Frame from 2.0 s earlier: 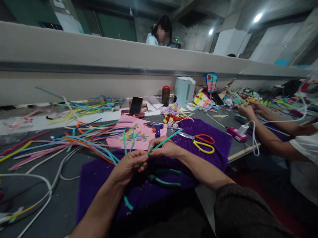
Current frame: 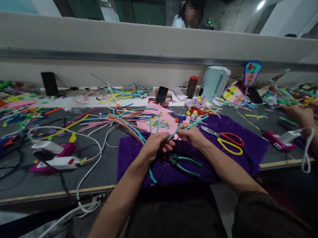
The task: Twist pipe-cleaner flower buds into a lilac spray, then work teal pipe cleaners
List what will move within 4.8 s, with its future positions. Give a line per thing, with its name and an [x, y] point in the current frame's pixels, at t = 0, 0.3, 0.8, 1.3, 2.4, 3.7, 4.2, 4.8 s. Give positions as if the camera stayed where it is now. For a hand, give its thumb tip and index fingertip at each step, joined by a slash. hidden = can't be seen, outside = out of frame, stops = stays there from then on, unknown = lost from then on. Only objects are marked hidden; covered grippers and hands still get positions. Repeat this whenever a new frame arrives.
left hand: [170, 134]/[173, 138] [172, 138]/[173, 137] [173, 141]/[172, 142] [173, 140]/[172, 142] [169, 132]/[172, 138] [175, 139]/[174, 137] [174, 141]/[174, 136] [169, 137]/[170, 137]
right hand: [177, 132]/[180, 134] [174, 136]/[177, 137] [175, 140]/[175, 139] [175, 138]/[175, 138] [179, 131]/[180, 132] [177, 132]/[180, 134] [176, 133]/[178, 134] [173, 136]/[171, 136]

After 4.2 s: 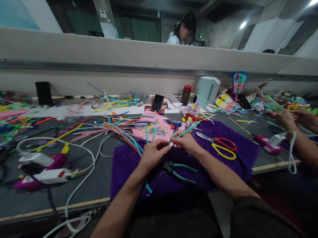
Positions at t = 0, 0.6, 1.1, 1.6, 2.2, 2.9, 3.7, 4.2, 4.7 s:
teal pipe cleaner: [182, 134] [177, 139] [181, 137] [179, 138] [176, 142] [178, 139] [177, 142] [178, 139] [177, 137]
left hand: [170, 148]/[170, 144] [165, 145]/[166, 144] [170, 149]/[168, 150] [167, 148]/[167, 149] [170, 152]/[168, 156] [167, 148]/[167, 148] [172, 154]/[170, 155] [170, 150]/[169, 151] [171, 149]/[168, 150]
right hand: [172, 140]/[174, 141] [169, 143]/[167, 143] [170, 145]/[171, 145] [170, 145]/[170, 145] [170, 150]/[169, 147] [170, 146]/[170, 145] [172, 151]/[171, 149] [171, 148]/[170, 146] [170, 145]/[170, 144]

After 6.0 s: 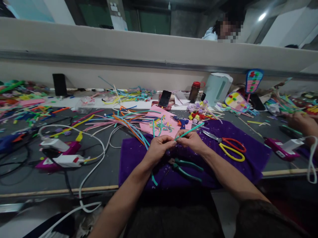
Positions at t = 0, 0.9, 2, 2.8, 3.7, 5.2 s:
left hand: [176, 143]/[175, 145] [178, 146]/[176, 149] [175, 142]/[174, 143] [175, 142]/[174, 144] [174, 138]/[176, 137] [173, 139]/[175, 141]

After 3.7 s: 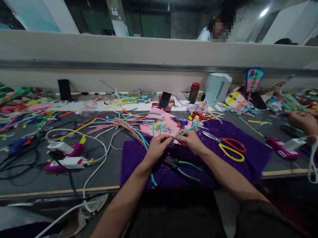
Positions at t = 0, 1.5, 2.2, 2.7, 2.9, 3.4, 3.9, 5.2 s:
teal pipe cleaner: [182, 134] [182, 137] [182, 137] [182, 137] [182, 138] [181, 138] [178, 141] [178, 141]
left hand: [172, 139]/[174, 138] [171, 141]/[174, 143] [174, 143]/[174, 141] [173, 144]/[174, 141] [173, 145]/[175, 143] [173, 144]/[174, 142] [172, 148]/[171, 150] [173, 148]/[172, 150]
right hand: [176, 138]/[177, 139] [176, 143]/[178, 142] [176, 140]/[177, 140] [174, 141]/[176, 143] [176, 143]/[178, 144] [174, 141]/[176, 142] [174, 146]/[173, 143] [176, 145]/[174, 144]

